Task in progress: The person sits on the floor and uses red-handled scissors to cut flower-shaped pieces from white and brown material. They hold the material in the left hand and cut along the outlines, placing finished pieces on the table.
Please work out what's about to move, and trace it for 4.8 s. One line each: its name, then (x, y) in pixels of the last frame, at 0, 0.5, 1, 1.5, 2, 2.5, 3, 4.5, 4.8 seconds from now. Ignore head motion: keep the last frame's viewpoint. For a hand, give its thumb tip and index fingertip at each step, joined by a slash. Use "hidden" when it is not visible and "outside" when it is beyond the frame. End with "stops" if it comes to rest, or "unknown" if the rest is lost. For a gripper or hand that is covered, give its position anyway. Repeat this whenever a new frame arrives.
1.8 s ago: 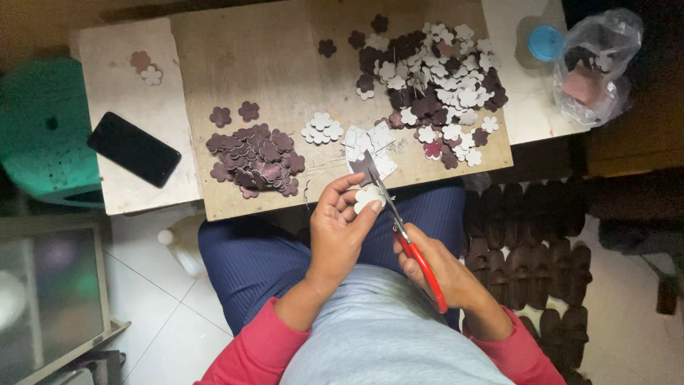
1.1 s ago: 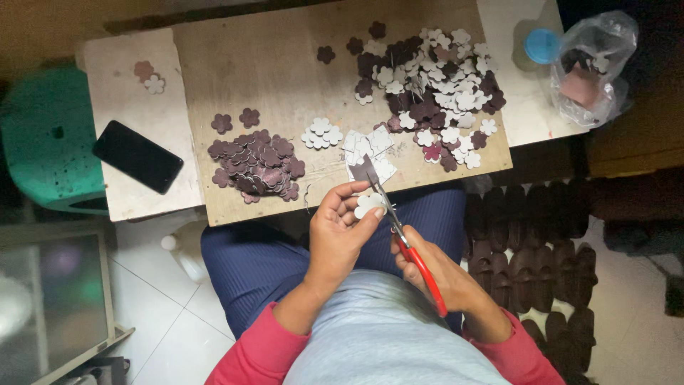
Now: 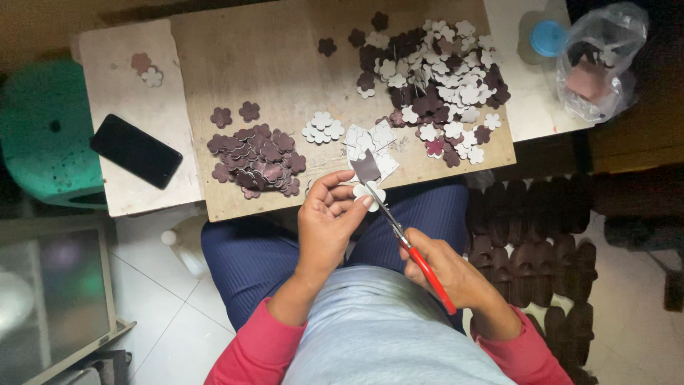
red-handled scissors: (406, 242) (406, 239) (404, 236) (402, 236) (404, 235) (407, 236) (408, 237) (421, 229) (421, 232)
white flower cutout: (369, 196) (371, 197) (383, 204) (385, 206) (386, 202) (389, 208) (384, 209) (345, 145) (339, 113)
left hand: (367, 199)/(352, 173) (367, 201)/(359, 181) (386, 212)/(380, 197) (389, 213)/(385, 211) (389, 211)/(386, 202) (389, 210)/(387, 196) (384, 212)/(383, 195) (342, 154)/(339, 136) (335, 122)/(329, 104)
right hand: (401, 266)/(411, 260) (408, 265)/(394, 252) (408, 263)/(384, 234) (400, 263)/(385, 233) (399, 261)/(391, 237) (410, 265)/(390, 210) (409, 261)/(394, 239) (414, 247)/(416, 244) (416, 251)/(418, 249)

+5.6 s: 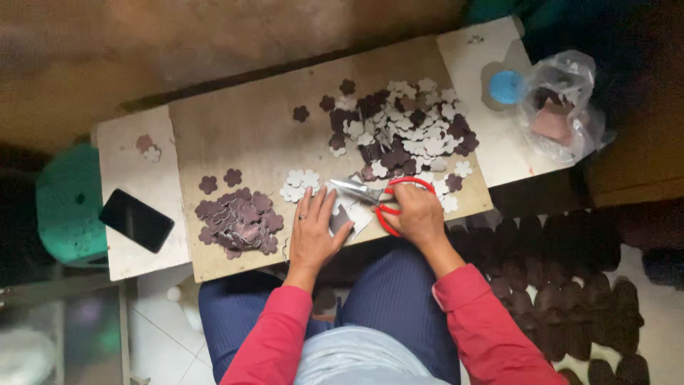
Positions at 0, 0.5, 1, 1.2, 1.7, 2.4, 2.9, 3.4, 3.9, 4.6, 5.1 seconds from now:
red-handled scissors: (385, 198) (392, 197) (393, 202) (395, 204) (401, 189) (399, 188) (399, 173) (395, 219) (373, 282) (366, 292) (365, 292)
rectangular brown-and-white material piece: (340, 220) (340, 220) (340, 220) (340, 220) (340, 220) (343, 222) (341, 224) (318, 207) (317, 238) (336, 255) (337, 258)
left hand: (355, 218)/(334, 184) (354, 220)/(335, 183) (357, 230)/(337, 192) (355, 231)/(336, 198) (365, 229)/(342, 199) (362, 223)/(344, 199) (358, 219)/(347, 202) (308, 192)/(327, 195) (323, 244)/(325, 231) (343, 259)/(335, 253) (344, 262)/(335, 255)
right hand: (367, 204)/(389, 186) (377, 203)/(397, 181) (385, 208)/(400, 187) (388, 209)/(403, 188) (387, 191)/(406, 175) (383, 189)/(402, 173) (380, 178)/(405, 169) (397, 224)/(375, 230) (366, 297)/(359, 284) (353, 307)/(355, 290) (355, 315)/(357, 294)

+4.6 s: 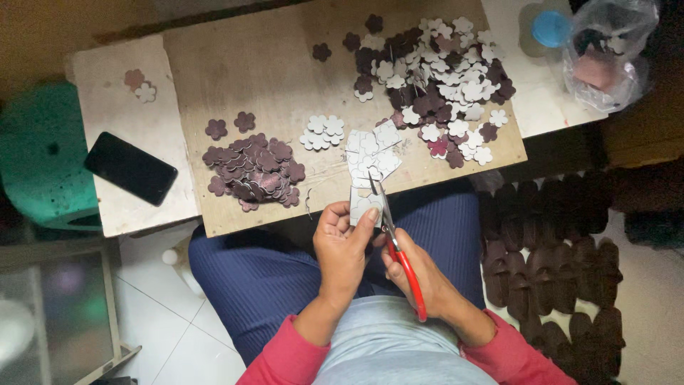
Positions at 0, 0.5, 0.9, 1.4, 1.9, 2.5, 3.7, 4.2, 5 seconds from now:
red-handled scissors: (394, 245) (395, 245) (395, 246) (397, 248) (399, 249) (402, 245) (405, 251) (407, 252) (408, 259)
left hand: (370, 212)/(360, 206) (373, 214)/(361, 207) (373, 215)/(362, 208) (370, 215)/(358, 206) (368, 214)/(357, 202) (379, 219)/(367, 202) (369, 214)/(355, 193) (374, 218)/(358, 193) (362, 213)/(342, 187)
right hand: (385, 259)/(380, 244) (391, 266)/(382, 248) (393, 266)/(382, 251) (397, 267)/(387, 260) (394, 268)/(393, 264) (405, 267)/(385, 249) (401, 273)/(402, 268) (399, 272)/(400, 259) (399, 277)/(410, 271)

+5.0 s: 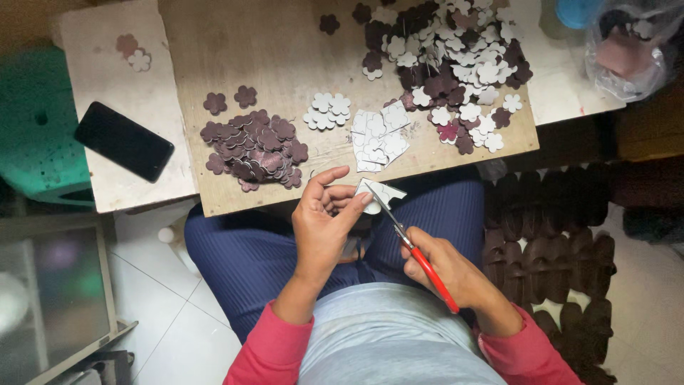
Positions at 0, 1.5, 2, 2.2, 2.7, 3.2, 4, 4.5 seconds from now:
rectangular brown-and-white material piece: (376, 196) (394, 200) (394, 206) (391, 206) (383, 207) (380, 205) (378, 205) (371, 201)
left hand: (366, 197)/(346, 170) (387, 204)/(379, 192) (389, 209)/(378, 192) (387, 206)/(377, 190) (378, 203)/(373, 185) (370, 197)/(362, 175) (383, 207)/(366, 178) (376, 204)/(359, 176)
right hand: (401, 264)/(412, 258) (404, 257)/(394, 229) (408, 258)/(391, 208) (410, 258)/(391, 218) (407, 260)/(401, 248) (405, 259)/(405, 253) (401, 259)/(399, 244) (404, 260)/(403, 252)

